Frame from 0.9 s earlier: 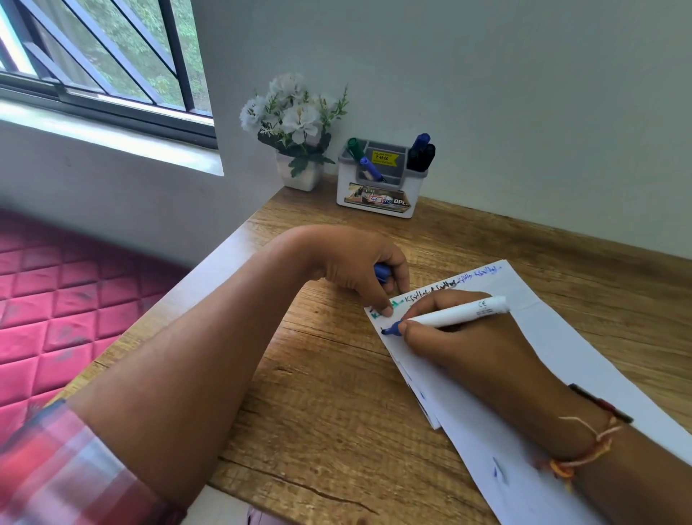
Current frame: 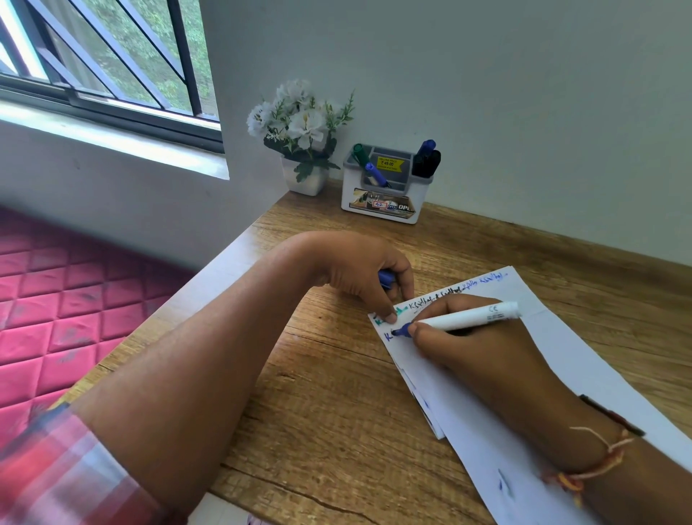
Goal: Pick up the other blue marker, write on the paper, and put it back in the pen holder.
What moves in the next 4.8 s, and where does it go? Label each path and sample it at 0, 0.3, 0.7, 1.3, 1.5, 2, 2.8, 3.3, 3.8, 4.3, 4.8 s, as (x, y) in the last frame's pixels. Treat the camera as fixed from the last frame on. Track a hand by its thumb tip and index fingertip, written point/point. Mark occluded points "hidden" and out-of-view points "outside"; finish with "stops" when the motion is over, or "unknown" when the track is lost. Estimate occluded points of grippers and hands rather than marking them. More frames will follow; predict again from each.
white-barrelled blue marker: (457, 319) (459, 319) (462, 317) (462, 319) (465, 318) (469, 313) (470, 316) (495, 298) (546, 266) (517, 271) (515, 268)
blue marker cap: (386, 278) (386, 278) (386, 278) (385, 277) (385, 278) (386, 279) (386, 279) (388, 273) (426, 241) (436, 254) (443, 255)
left hand: (393, 322)/(409, 300) (393, 320)/(407, 300) (394, 321)/(409, 302) (393, 321)/(409, 302) (393, 321)/(408, 302) (393, 322)/(407, 302) (394, 322)/(408, 301) (397, 303)/(415, 285) (424, 256)/(434, 241) (435, 271)/(451, 257) (438, 266)/(465, 257)
right hand: (418, 326)/(418, 331) (419, 328)/(422, 332) (422, 326)/(422, 328) (425, 322)/(425, 324) (426, 322)/(428, 326) (429, 321)/(435, 328) (424, 325)/(430, 332) (451, 292)/(448, 287) (524, 247)/(505, 247) (504, 255)/(481, 250) (507, 250)/(486, 261)

